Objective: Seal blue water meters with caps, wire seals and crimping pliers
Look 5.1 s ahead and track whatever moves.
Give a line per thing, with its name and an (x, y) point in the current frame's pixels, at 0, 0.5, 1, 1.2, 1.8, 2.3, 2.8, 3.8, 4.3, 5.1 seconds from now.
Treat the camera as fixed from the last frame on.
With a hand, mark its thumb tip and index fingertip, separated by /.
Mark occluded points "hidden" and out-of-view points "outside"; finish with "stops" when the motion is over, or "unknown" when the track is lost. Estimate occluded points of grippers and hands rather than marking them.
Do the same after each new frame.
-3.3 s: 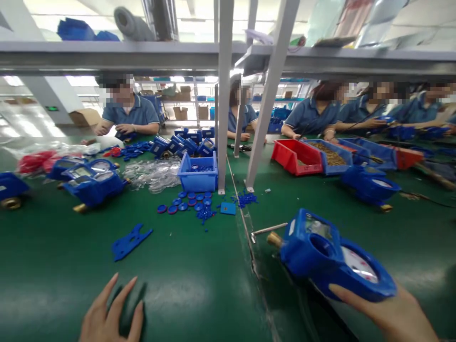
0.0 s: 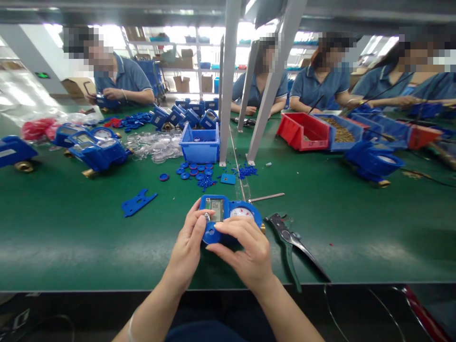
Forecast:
metal hex key: (266, 198) (266, 198) (266, 198) (266, 198) (266, 198) (266, 198) (266, 198) (266, 198) (266, 198) (260, 185)
left hand: (201, 215)/(212, 214) (204, 218)/(210, 212) (204, 220)/(211, 212) (204, 217)/(212, 214) (206, 219)/(212, 212) (204, 219)/(211, 214) (209, 225)/(211, 212) (204, 223)/(209, 211) (209, 223)/(208, 208) (223, 239)/(213, 219)
right hand: (209, 246)/(217, 227) (210, 247)/(221, 227) (212, 245)/(217, 234) (212, 245)/(217, 237) (211, 246)/(221, 229) (212, 247)/(224, 233) (211, 247)/(221, 235) (207, 248)/(214, 224) (207, 245)/(212, 222) (264, 189)/(263, 187)

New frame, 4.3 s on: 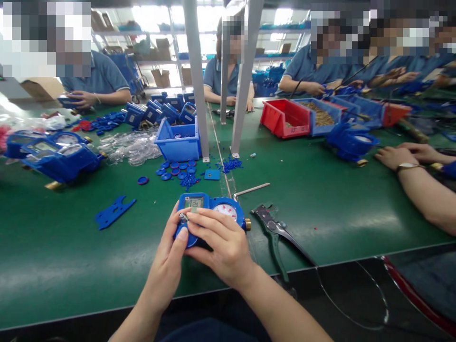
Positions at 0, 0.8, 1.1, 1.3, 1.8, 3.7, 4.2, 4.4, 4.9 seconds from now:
blue water meter: (209, 211) (208, 224) (209, 222) (203, 217) (204, 215) hidden (210, 209) (196, 228) (208, 220)
round blue cap: (188, 235) (190, 239) (197, 240) (197, 237) (201, 238) hidden hidden (195, 235) (198, 235)
metal hex key: (252, 189) (244, 178) (224, 186) (203, 227) (196, 233) hidden hidden (180, 222) (209, 201)
left hand: (185, 226)/(186, 209) (201, 242)/(193, 220) (210, 245)/(197, 222) stops
right hand: (183, 252)/(187, 226) (247, 181)/(247, 179) (237, 187)/(224, 177) (205, 231)/(198, 223) (200, 235)/(193, 229) unknown

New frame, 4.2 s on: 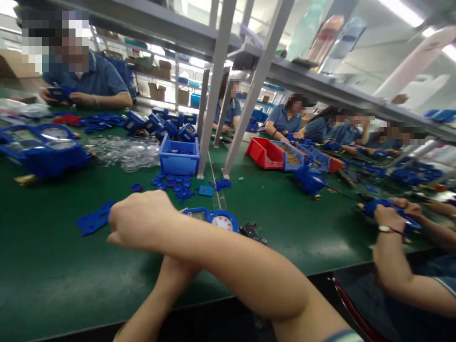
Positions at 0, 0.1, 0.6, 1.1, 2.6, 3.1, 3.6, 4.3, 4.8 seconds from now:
blue water meter: (209, 220) (196, 237) (210, 230) (209, 231) (214, 226) (208, 240) (207, 239) (206, 234) (205, 233)
round blue cap: hidden (196, 243) (199, 243) (202, 247) hidden (198, 261) (199, 258) (199, 252) (199, 253)
metal hex key: hidden (188, 229) (206, 213) (204, 217) hidden (232, 207) stops
left hand: (203, 238)/(198, 225) (209, 243)/(201, 225) (208, 243)/(203, 233) (208, 255)/(205, 240) (220, 260)/(210, 234) (201, 266)/(199, 244) (205, 259)/(200, 241) (207, 258)/(200, 237) (211, 261)/(201, 238)
right hand: (107, 244)/(118, 238) (142, 201)/(148, 202) (205, 185)/(203, 191) (200, 182)/(191, 185) unknown

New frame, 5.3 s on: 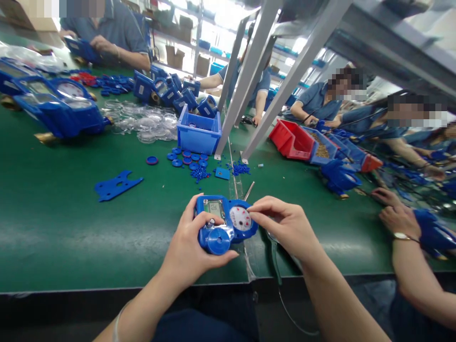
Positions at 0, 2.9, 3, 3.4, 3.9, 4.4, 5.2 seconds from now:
blue water meter: (226, 222) (220, 207) (221, 202) stops
round blue cap: (218, 241) (206, 219) (208, 213) (209, 217) (213, 220) stops
small blue seal plug: (248, 211) (259, 178) (250, 191) (221, 218) (225, 215) (214, 214) (219, 210)
left hand: (229, 249)/(219, 225) (222, 217)/(207, 203) (224, 221)/(209, 203) (225, 223)/(214, 206) (228, 223)/(217, 206) stops
right hand: (248, 215)/(246, 214) (263, 178)/(254, 175) (252, 198)/(245, 192) (221, 224)/(218, 216) (229, 220)/(217, 208) (218, 216)/(216, 215) (222, 213)/(215, 213)

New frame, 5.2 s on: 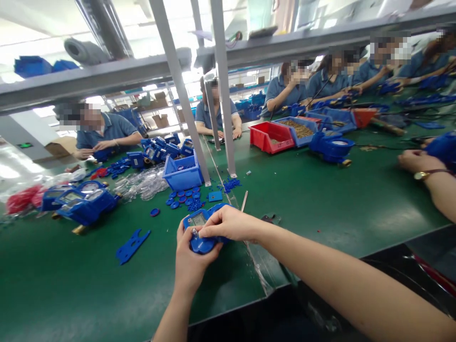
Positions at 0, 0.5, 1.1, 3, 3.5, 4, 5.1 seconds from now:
green-handled crimping pliers: (270, 221) (270, 221) (270, 221) (270, 221) (270, 221) (276, 235) (230, 238)
right hand: (198, 235)/(201, 237) (200, 239)/(200, 235) (197, 239)/(200, 235) (196, 237)/(199, 235) (198, 244)/(198, 234) (279, 236)/(275, 227) (241, 249)/(234, 235)

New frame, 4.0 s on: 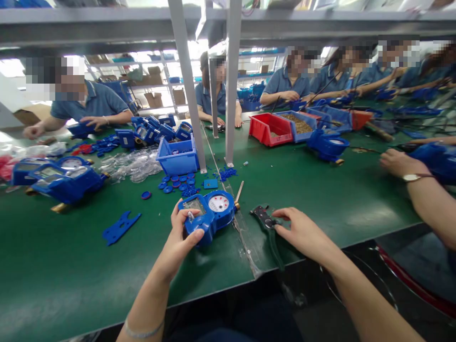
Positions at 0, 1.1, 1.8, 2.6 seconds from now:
green-handled crimping pliers: (269, 224) (234, 225) (235, 224) (273, 202)
left hand: (203, 228)/(197, 214) (215, 235)/(201, 216) (214, 235)/(201, 217) (211, 231)/(199, 216)
right hand: (273, 225)/(269, 217) (240, 237)/(233, 223) (239, 233)/(235, 224) (273, 204)/(276, 210)

